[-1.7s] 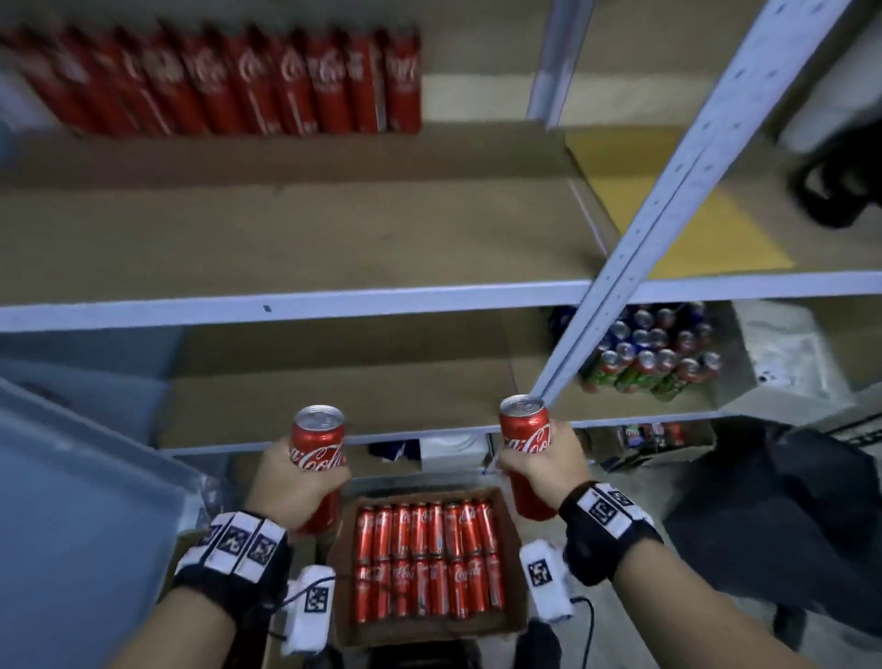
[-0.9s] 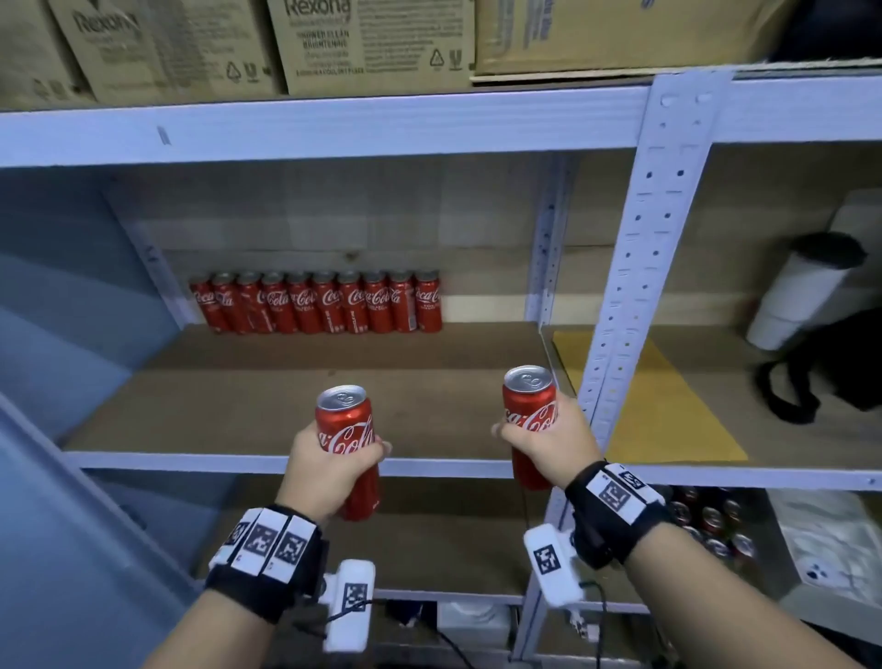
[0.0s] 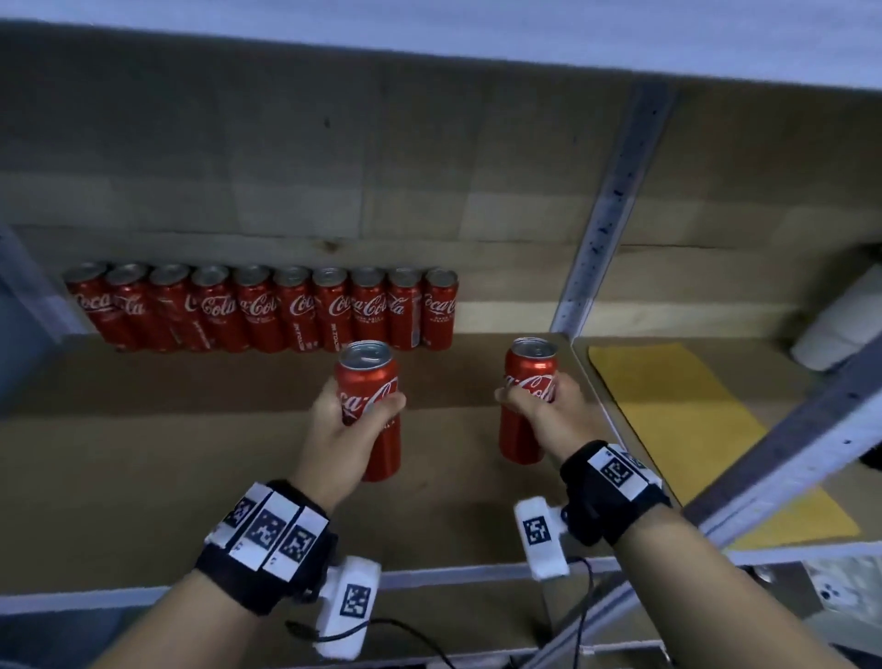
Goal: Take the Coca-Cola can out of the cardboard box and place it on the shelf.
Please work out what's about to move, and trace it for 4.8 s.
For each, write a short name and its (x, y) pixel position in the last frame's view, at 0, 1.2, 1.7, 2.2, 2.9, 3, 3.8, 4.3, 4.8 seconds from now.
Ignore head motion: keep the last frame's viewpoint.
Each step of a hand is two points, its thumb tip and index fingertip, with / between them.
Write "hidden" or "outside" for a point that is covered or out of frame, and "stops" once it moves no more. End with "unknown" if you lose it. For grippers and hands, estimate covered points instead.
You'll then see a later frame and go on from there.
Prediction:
red Coca-Cola can: (371, 410) (465, 371) (478, 328) (469, 316) (472, 306) (473, 306) (471, 311) (471, 311) hidden
red Coca-Cola can: (526, 399) (528, 377) (517, 337) (513, 320) (503, 306) (504, 306) (504, 312) (504, 312) hidden
left hand: (410, 393)/(388, 373) (475, 401)/(450, 370) (485, 357)/(462, 339) (478, 347)/(420, 325) (475, 329)/(416, 326) (476, 329)/(417, 326) (380, 392)/(361, 380) (366, 568)/(339, 496) outside
right hand: (493, 392)/(513, 382) (514, 392)/(540, 364) (506, 349)/(536, 330) (505, 332)/(531, 315) (488, 320)/(517, 303) (489, 321)/(519, 304) (490, 364)/(510, 353) (523, 548)/(529, 484) outside

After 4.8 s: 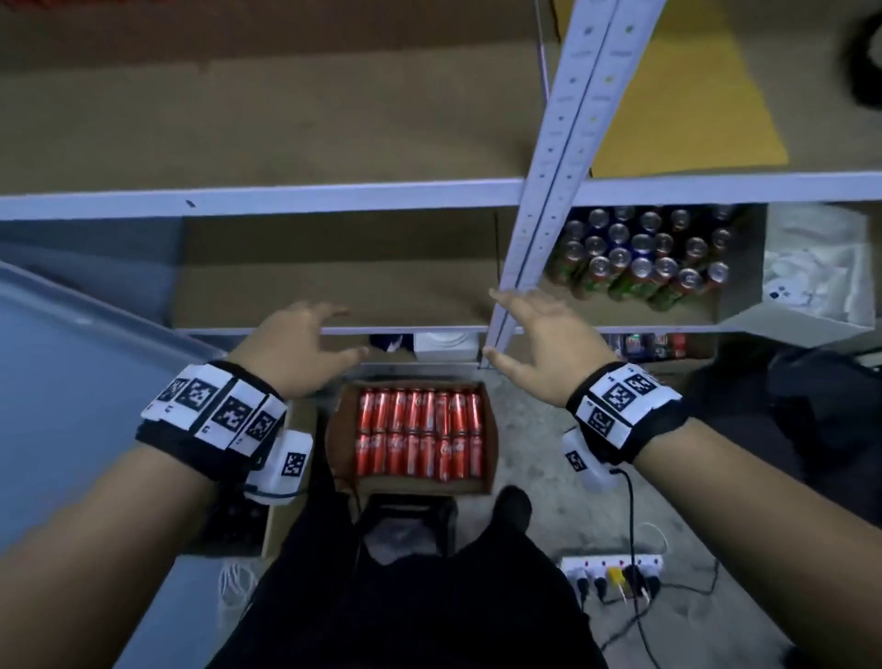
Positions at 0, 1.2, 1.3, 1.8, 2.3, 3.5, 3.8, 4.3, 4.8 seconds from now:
red Coca-Cola can: (444, 459) (444, 459) (444, 459) (444, 459) (444, 459) (445, 458) (443, 461) (442, 466) (418, 449)
left hand: (368, 349)/(345, 309) (365, 479)/(356, 483) (368, 477)/(360, 479) (410, 453)/(405, 441) (438, 447)/(434, 432) (444, 454)/(445, 437) (445, 458)/(439, 448) (440, 475)/(443, 454) (422, 457)/(413, 438)
right hand: (488, 348)/(496, 289) (432, 473)/(442, 466) (438, 469)/(443, 462) (455, 447)/(468, 442) (460, 447)/(485, 439) (468, 437)/(475, 433) (466, 450)/(470, 445) (466, 464)/(470, 452) (456, 448)/(466, 440)

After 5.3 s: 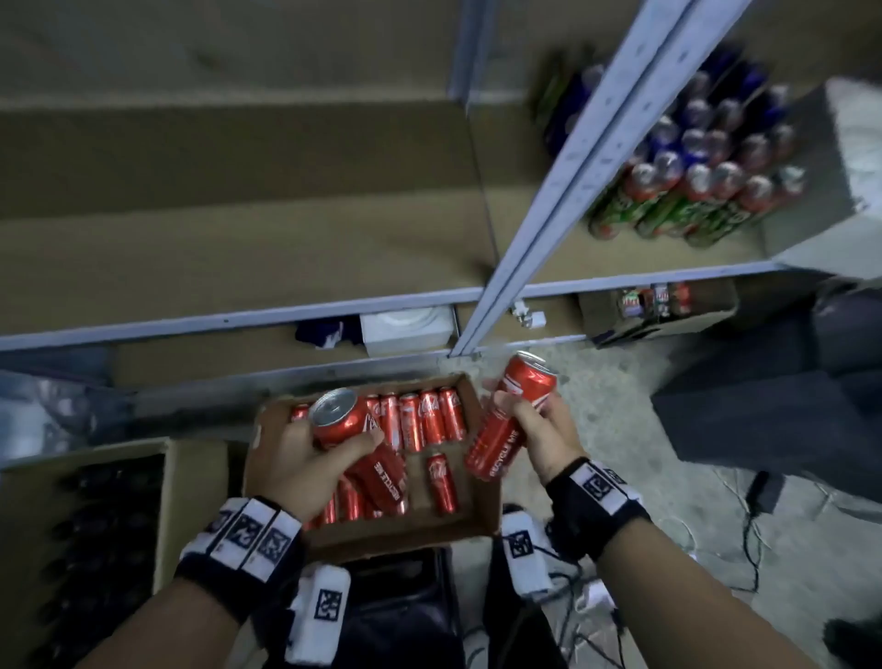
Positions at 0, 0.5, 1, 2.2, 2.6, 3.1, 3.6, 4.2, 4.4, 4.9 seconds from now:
red Coca-Cola can: (360, 450) hidden hidden hidden outside outside outside outside outside outside
red Coca-Cola can: (510, 415) outside hidden hidden outside outside outside outside outside outside

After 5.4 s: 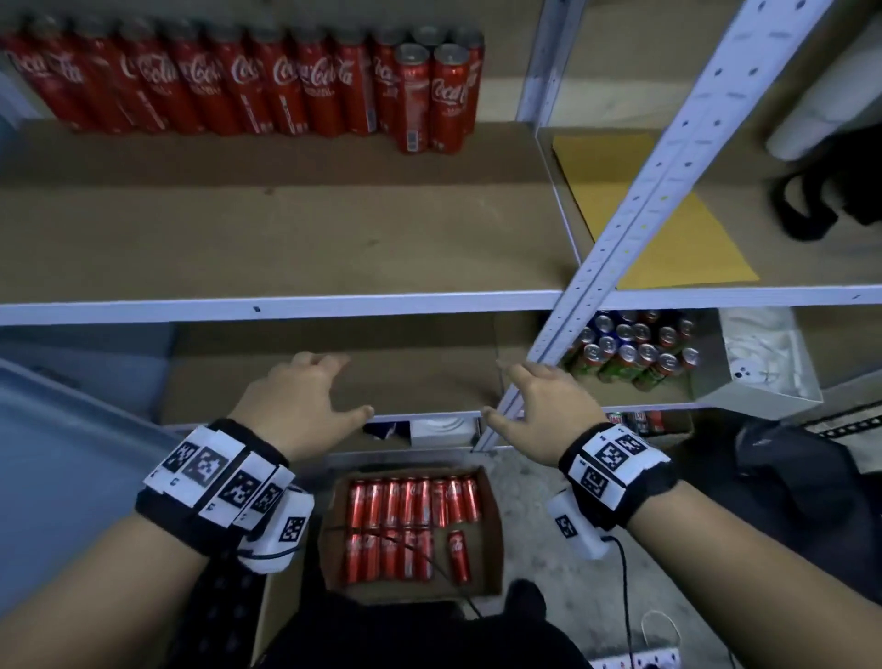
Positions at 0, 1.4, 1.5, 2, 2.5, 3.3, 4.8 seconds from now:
red Coca-Cola can: (425, 553) (425, 553) (425, 553) (425, 553) (425, 553) (428, 538) (393, 505)
red Coca-Cola can: (459, 556) (459, 556) (459, 556) (459, 556) (455, 550) (461, 547) (491, 518)
left hand: (374, 405)/(346, 352) (389, 589)/(390, 586) (397, 578)/(393, 571) (426, 551)/(411, 539) (429, 559)/(417, 547) (435, 531)/(425, 528) (418, 501)/(404, 501)
right hand: (486, 406)/(503, 359) (467, 573)/(474, 569) (466, 566)/(476, 558) (450, 548)/(465, 534) (447, 550)/(463, 535) (450, 550)/(465, 534) (473, 520)/(481, 513)

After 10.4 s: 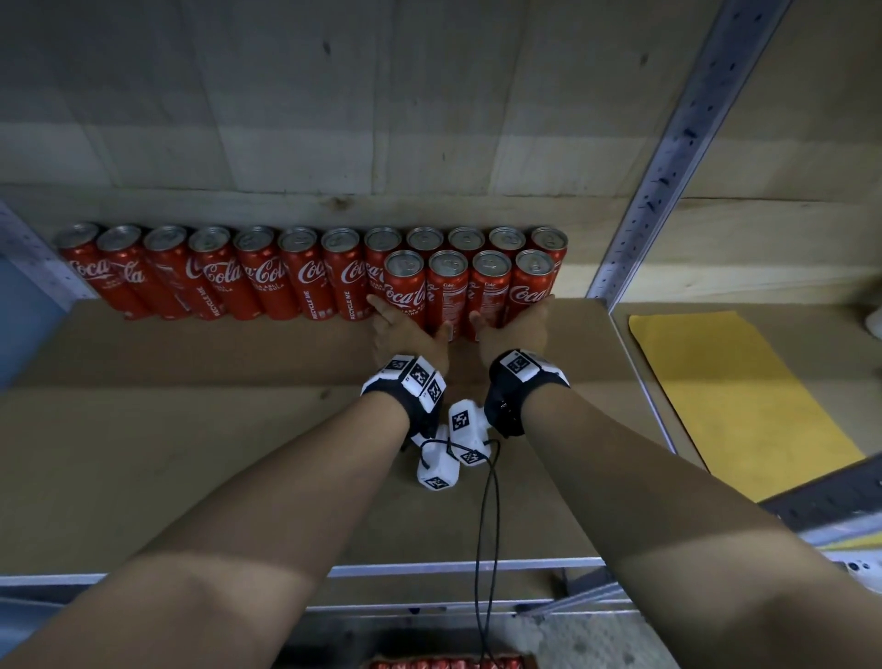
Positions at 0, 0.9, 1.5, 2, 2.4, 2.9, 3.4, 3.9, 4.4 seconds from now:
left hand: (451, 323)/(365, 298) (327, 499)/(303, 428) outside outside outside outside outside outside outside
right hand: (468, 312)/(543, 297) (512, 517)/(531, 441) outside outside outside outside outside outside outside

